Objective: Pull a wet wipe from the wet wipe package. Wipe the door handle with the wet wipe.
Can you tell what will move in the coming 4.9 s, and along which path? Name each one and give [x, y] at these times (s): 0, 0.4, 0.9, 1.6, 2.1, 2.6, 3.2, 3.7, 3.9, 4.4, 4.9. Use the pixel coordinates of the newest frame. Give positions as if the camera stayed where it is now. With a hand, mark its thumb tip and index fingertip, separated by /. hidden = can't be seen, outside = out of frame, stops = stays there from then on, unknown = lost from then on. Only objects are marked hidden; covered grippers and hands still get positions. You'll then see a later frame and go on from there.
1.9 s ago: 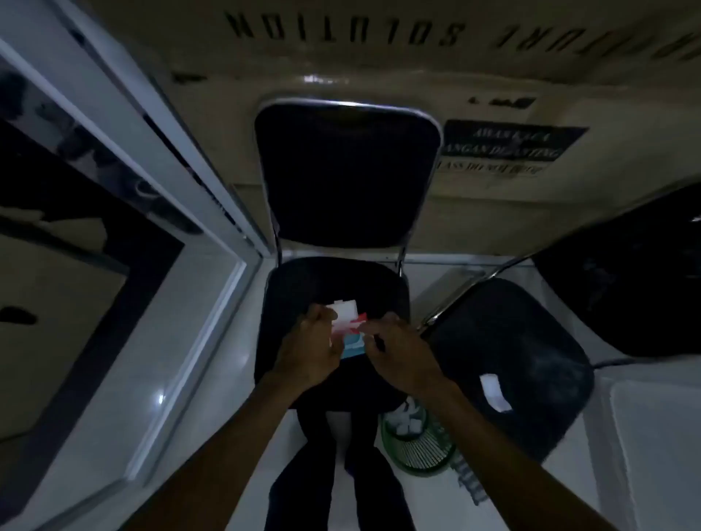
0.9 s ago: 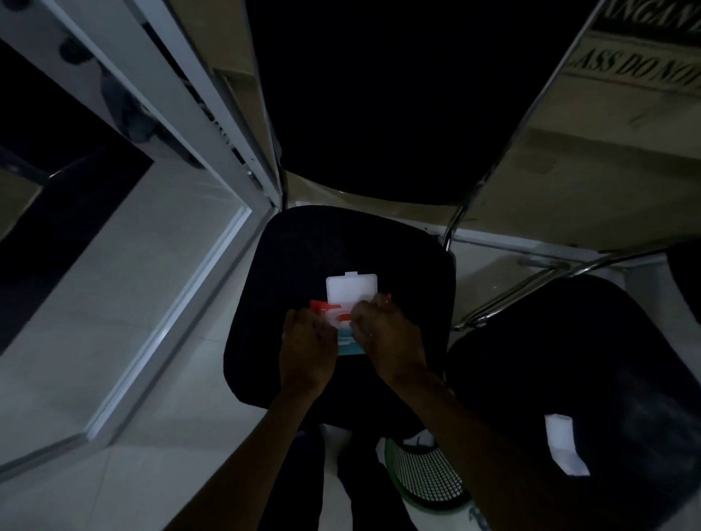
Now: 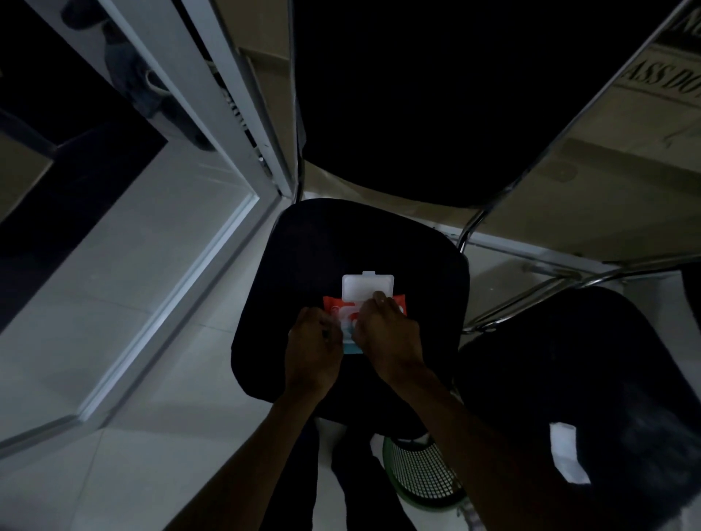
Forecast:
white wet wipe: hidden hidden [374, 316] [420, 301] [426, 322] [459, 335] hidden hidden hidden hidden hidden
left hand: [340, 320]/[331, 321] [338, 318]/[330, 321] [338, 318]/[332, 320] [384, 332]/[375, 327] [401, 296]/[423, 298] [465, 298]/[462, 308] unknown
right hand: [358, 334]/[370, 322] [369, 323]/[379, 323] [387, 306]/[387, 310] [443, 283]/[431, 291] [445, 296]/[421, 304] [471, 312]/[460, 294] unknown

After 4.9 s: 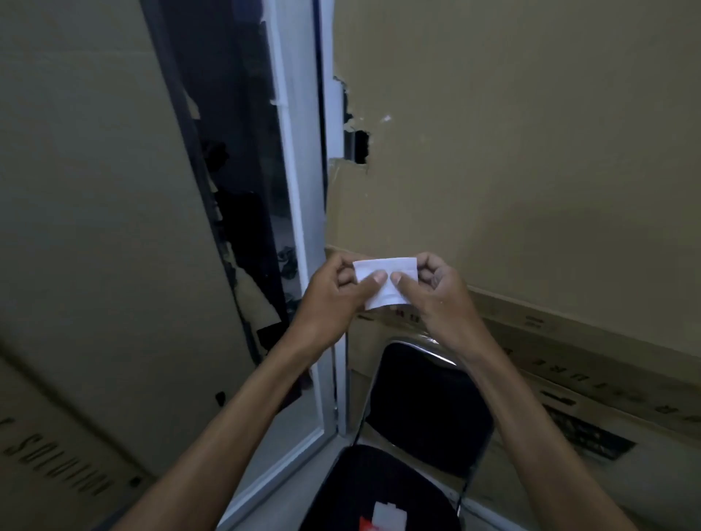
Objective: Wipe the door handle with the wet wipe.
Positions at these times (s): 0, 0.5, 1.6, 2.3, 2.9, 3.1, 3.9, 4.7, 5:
white wet wipe: [387, 279] [229, 284] outside outside outside outside outside outside outside
cardboard-covered door with chrome handle: [131, 274] [131, 274] outside outside outside outside outside outside outside
left hand: [376, 274]/[370, 273] [211, 294]/[203, 294] unknown
right hand: [395, 276]/[400, 275] [260, 273]/[236, 264] outside outside outside outside outside outside outside

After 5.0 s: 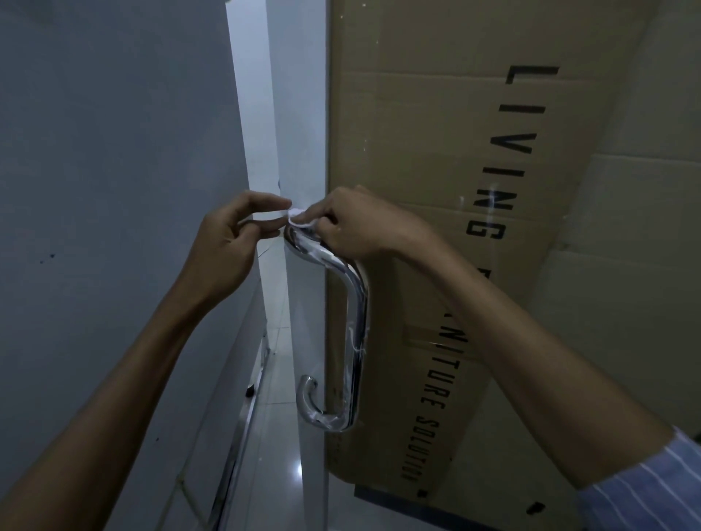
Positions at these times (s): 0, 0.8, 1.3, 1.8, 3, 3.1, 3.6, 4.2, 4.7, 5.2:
white wet wipe: [298, 218] [288, 229] [301, 234] [302, 246] [300, 246] [320, 245] [315, 241] [323, 244] stops
cardboard-covered door with chrome handle: [498, 263] [493, 267] [496, 270] [502, 273] [507, 276] [507, 274] [508, 277] [509, 275] stops
left hand: [255, 223]/[283, 206] [253, 232]/[287, 213] [261, 244]/[302, 219] [268, 254]/[305, 217] [277, 258]/[308, 213] [275, 259]/[306, 214] [280, 263]/[308, 218] [275, 267]/[304, 219] stops
right hand: [318, 212]/[289, 216] [315, 223]/[280, 218] [326, 260]/[297, 223] [344, 271]/[315, 233] [342, 272]/[312, 234] [346, 267]/[322, 224] [355, 280]/[329, 235] [359, 279]/[331, 234] [360, 284]/[326, 248] [364, 287]/[344, 234]

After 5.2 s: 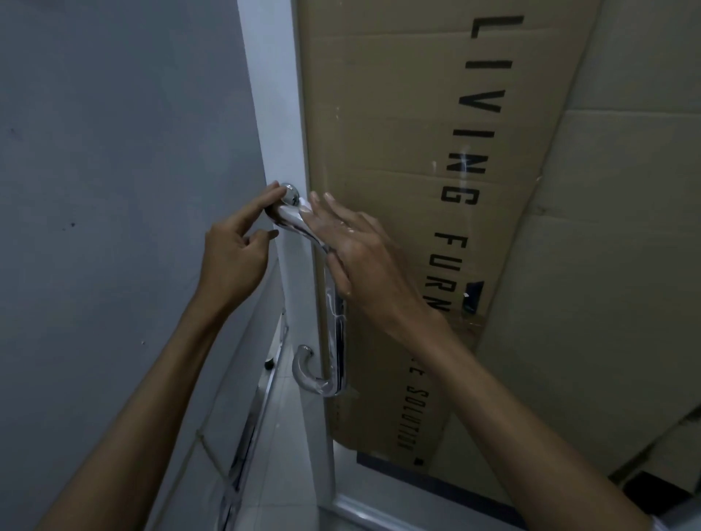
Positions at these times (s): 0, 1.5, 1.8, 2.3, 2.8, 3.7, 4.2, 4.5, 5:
white wet wipe: [300, 210] [280, 207] [287, 210] [278, 212] [297, 219] [295, 210] [291, 205] [279, 203] [279, 197]
left hand: [259, 239]/[281, 190] [260, 240]/[278, 187] [260, 241]/[278, 189] [261, 241]/[278, 188] [252, 241]/[278, 188] [255, 244]/[277, 186] [264, 220]/[265, 177] [259, 231]/[268, 191] [242, 225]/[260, 202]
right hand: [338, 252]/[316, 200] [328, 239]/[290, 198] [331, 246]/[303, 197] [329, 239]/[278, 207] [364, 243]/[310, 212] [336, 243]/[306, 202] [334, 232]/[298, 201] [303, 200]/[271, 190] [298, 190]/[274, 184]

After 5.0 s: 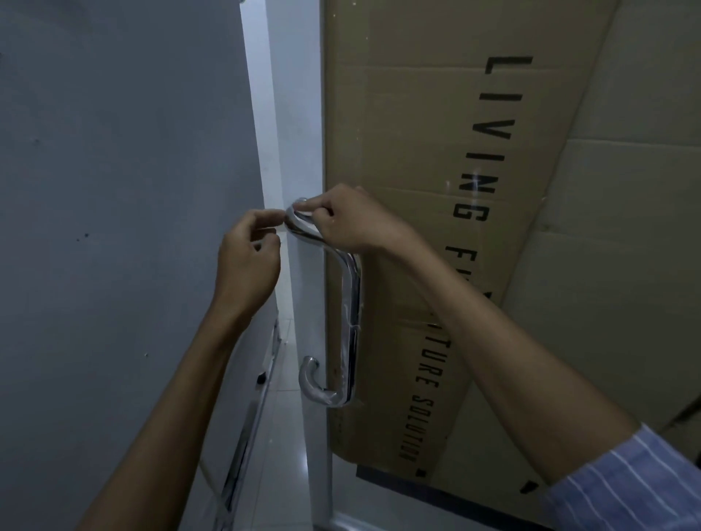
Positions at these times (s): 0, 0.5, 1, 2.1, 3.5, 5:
white wet wipe: [303, 210] [277, 220] [290, 242] [314, 250] [298, 237] [350, 196]
left hand: [267, 237]/[284, 215] [269, 204]/[288, 204] [286, 237]/[286, 237] [276, 232]/[303, 230] [264, 219]/[298, 220] [344, 196]/[343, 191]
right hand: [322, 204]/[297, 198] [284, 237]/[295, 151] [340, 232]/[334, 195] [364, 237]/[352, 201] [371, 250]/[356, 210] [376, 202]/[368, 182]

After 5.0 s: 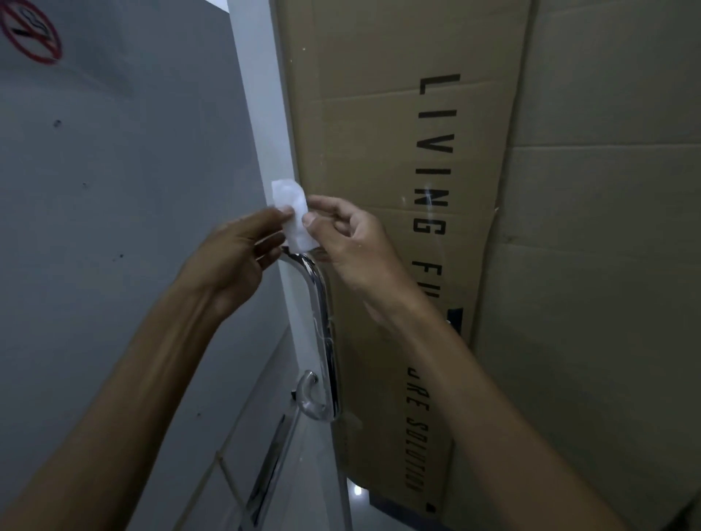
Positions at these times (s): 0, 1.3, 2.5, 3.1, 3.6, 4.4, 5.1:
white wet wipe: [294, 215] hidden [280, 230] [278, 231] [266, 226] [289, 238] [275, 232]
left hand: [289, 215]/[293, 210] [274, 238]/[277, 224] [273, 238]/[276, 223] [272, 239]/[277, 223] [271, 241]/[273, 225] stops
right hand: [308, 218]/[314, 201] [285, 224]/[298, 217] [273, 204]/[284, 230] [257, 182]/[285, 230] [257, 197]/[295, 246] [277, 204]/[299, 249] [277, 217]/[310, 251]

